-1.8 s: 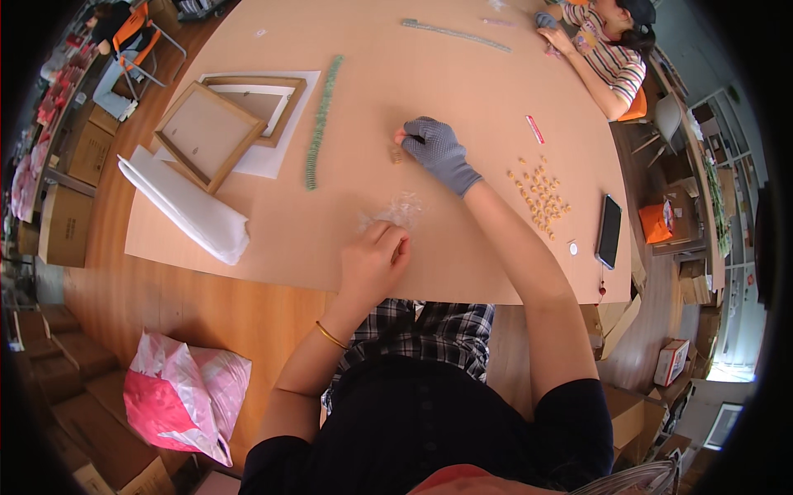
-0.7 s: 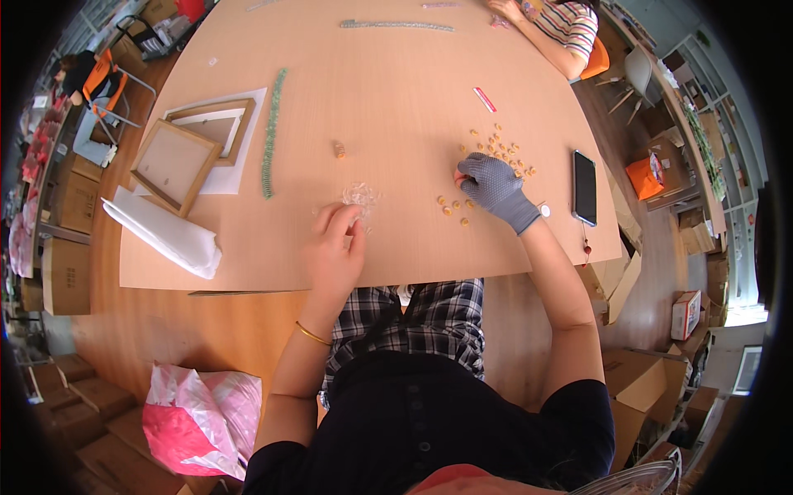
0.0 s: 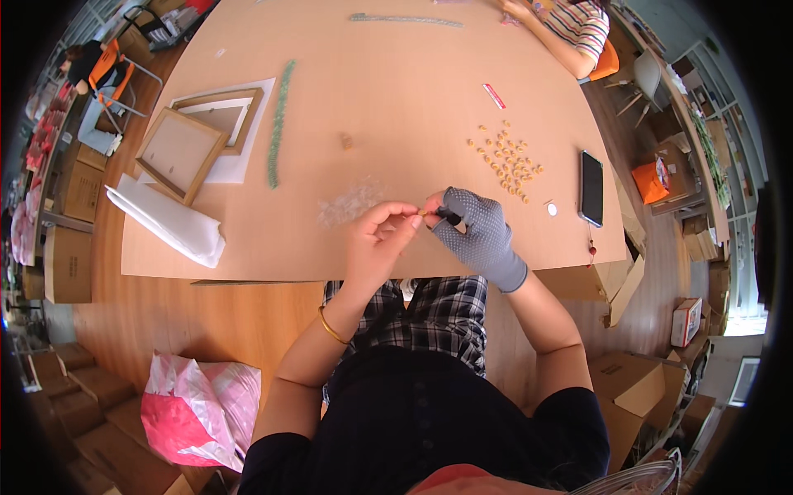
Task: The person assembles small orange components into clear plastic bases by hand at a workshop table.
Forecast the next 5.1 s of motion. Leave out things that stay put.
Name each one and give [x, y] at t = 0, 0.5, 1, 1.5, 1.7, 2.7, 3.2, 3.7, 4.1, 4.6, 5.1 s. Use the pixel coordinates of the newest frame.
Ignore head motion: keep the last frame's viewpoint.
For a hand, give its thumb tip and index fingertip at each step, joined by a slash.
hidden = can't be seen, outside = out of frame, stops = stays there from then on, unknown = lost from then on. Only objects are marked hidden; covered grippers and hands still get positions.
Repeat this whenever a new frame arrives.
small black hand tool: [449, 215] [449, 228] [446, 227] [404, 133] [380, 122] [484, 146] hidden hidden hidden hidden [399, 122]
small orange component: [421, 214] [412, 226] [407, 226] [380, 135] [360, 126] [345, 135] stops
small orange component: hidden hidden hidden hidden hidden hidden [409, 204] [399, 208] [395, 211] [392, 209] [380, 125]
left hand: [415, 219]/[415, 212] [407, 229]/[404, 220] [404, 235]/[399, 233] [373, 227]/[372, 224] [373, 227]/[372, 224] [358, 218]/[358, 205] [402, 215]/[399, 205] [386, 213]/[385, 206] [387, 216]/[384, 215] [384, 224]/[381, 220] [373, 233]/[372, 230]
right hand: [430, 218]/[431, 205] [423, 233]/[417, 218] [418, 235]/[417, 221] [390, 136]/[387, 132] [369, 126]/[367, 125] [472, 147]/[471, 143] [415, 207]/[411, 206] [413, 207]/[410, 205] [405, 216]/[402, 209] [405, 209]/[404, 201] [380, 125]/[380, 125]

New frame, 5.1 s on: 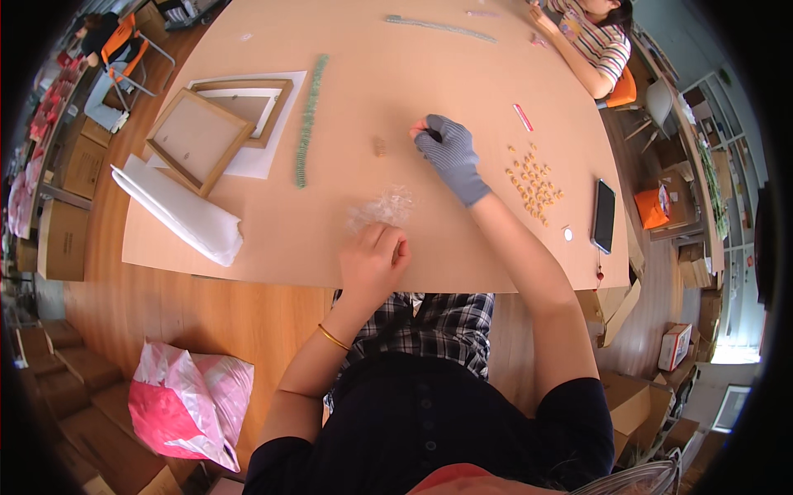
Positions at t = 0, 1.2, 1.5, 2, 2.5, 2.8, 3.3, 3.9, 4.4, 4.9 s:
small black hand tool: [432, 134] hidden hidden [477, 164] hidden hidden hidden [428, 132] [429, 122] hidden
small orange component: hidden hidden hidden [453, 164] [430, 220] [430, 221] [424, 231] [407, 131] [413, 123] hidden
left hand: [399, 244]/[399, 241] [386, 240]/[389, 236] [384, 237]/[384, 233] [389, 220]/[388, 208] [423, 226]/[425, 216] [420, 226]/[422, 217] [415, 235]/[417, 232] [395, 239]/[395, 236] [397, 240]/[398, 235] [376, 231]/[376, 223]
right hand: [413, 134]/[412, 134] [504, 148]/[509, 148] [503, 147]/[505, 148] [463, 168]/[460, 164] [438, 217]/[427, 220] [438, 218]/[426, 221] [433, 230]/[418, 227] [412, 131]/[412, 134] [414, 124]/[416, 125] [386, 199]/[382, 191]

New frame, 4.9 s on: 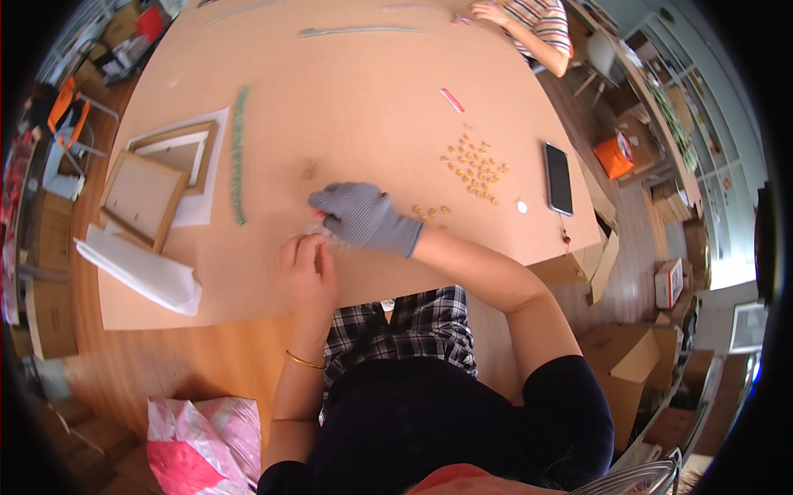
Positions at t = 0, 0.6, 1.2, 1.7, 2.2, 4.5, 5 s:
left hand: [323, 249]/[320, 242] [319, 248]/[318, 242] [361, 231]/[354, 218] [345, 234]/[338, 231] [351, 239]/[348, 239] [347, 230]/[351, 219] [395, 239]/[396, 225]
right hand: [326, 216]/[321, 209] [464, 127]/[467, 126] [379, 221]/[376, 215] [369, 225]/[367, 220] [371, 236]/[367, 228] [450, 158]/[453, 158] [400, 224]/[394, 221]

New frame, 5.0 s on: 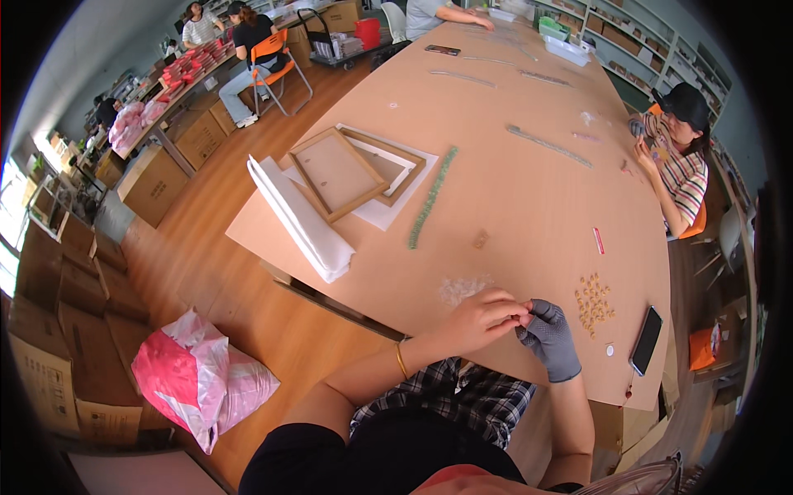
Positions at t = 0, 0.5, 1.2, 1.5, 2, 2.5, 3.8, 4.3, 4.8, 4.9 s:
small orange component: [528, 311] [515, 315] [507, 324] [506, 325] [511, 277] [492, 233] hidden hidden hidden hidden
left hand: [517, 323]/[524, 313] [504, 319]/[507, 310] [497, 328]/[500, 319] [496, 326]/[500, 324] [470, 315]/[473, 310] [466, 312]/[469, 309] [505, 324]/[509, 312] [499, 320]/[501, 317] [495, 327]/[496, 325] [491, 329]/[494, 327]
right hand: [523, 316]/[519, 312] [520, 312]/[514, 312] [514, 320]/[500, 329] [510, 324]/[499, 334] [517, 276]/[511, 272] [498, 232]/[496, 233] [518, 318]/[517, 313] [516, 325]/[514, 320] [515, 322]/[512, 310] [523, 312]/[518, 301]

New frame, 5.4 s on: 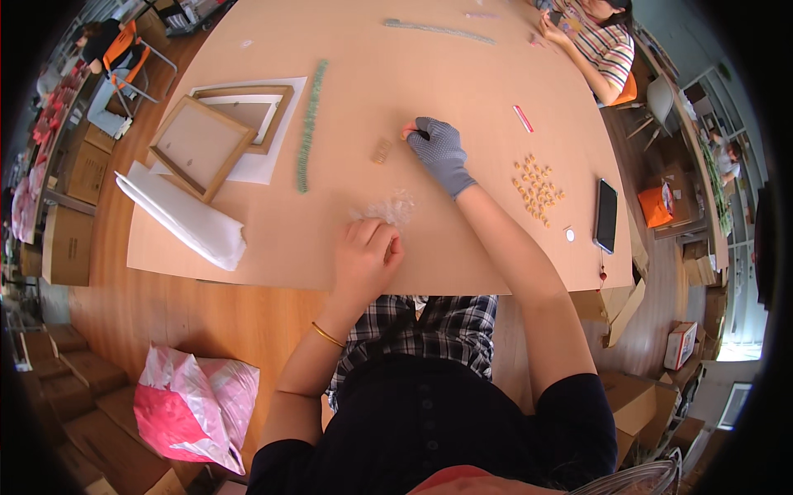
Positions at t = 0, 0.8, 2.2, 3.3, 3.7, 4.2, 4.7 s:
small black hand tool: [423, 134] [527, 154] hidden [444, 144] [407, 136] [540, 155] [526, 176]
small orange component: hidden hidden [435, 237] [425, 148] [387, 139] hidden hidden
left hand: [391, 241]/[393, 238] [381, 235]/[383, 229] [424, 247]/[431, 234] [387, 237]/[386, 233] [389, 238]/[390, 235] [376, 236]/[382, 228] [372, 235]/[377, 225]
right hand: [408, 133]/[406, 133] [513, 151]/[509, 144] [438, 245]/[432, 234] [424, 148]/[423, 147] [396, 135]/[394, 135] [525, 150]/[526, 150] [517, 160]/[520, 157]

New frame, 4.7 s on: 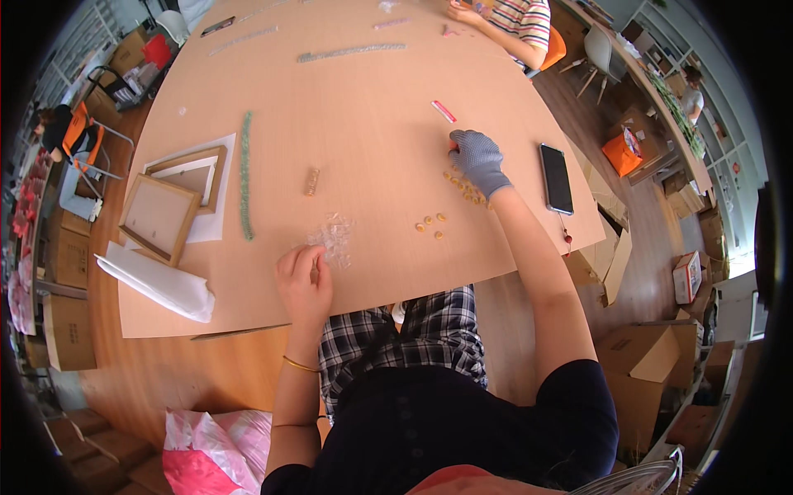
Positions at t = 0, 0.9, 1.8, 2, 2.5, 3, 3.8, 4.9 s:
small black hand tool: [455, 166] [398, 253] [379, 175] [348, 154] [395, 155] [472, 144] hidden hidden
small orange component: hidden [368, 260] [354, 181] [328, 161] [311, 170] stops
small orange component: hidden hidden hidden hidden hidden hidden [370, 249] [370, 220]
left hand: [320, 262]/[321, 252] [364, 261]/[361, 255] [336, 266]/[334, 263] [334, 265]/[331, 263] [331, 271]/[329, 267] [318, 266]/[318, 260] [361, 257]/[360, 249] [353, 274]/[347, 275]
right hand: [450, 152]/[453, 149] [376, 266]/[371, 250] [361, 181]/[359, 178] [336, 160]/[335, 158] [381, 156]/[378, 153] [464, 148]/[462, 141] [375, 255]/[370, 247] [378, 215]/[365, 217]

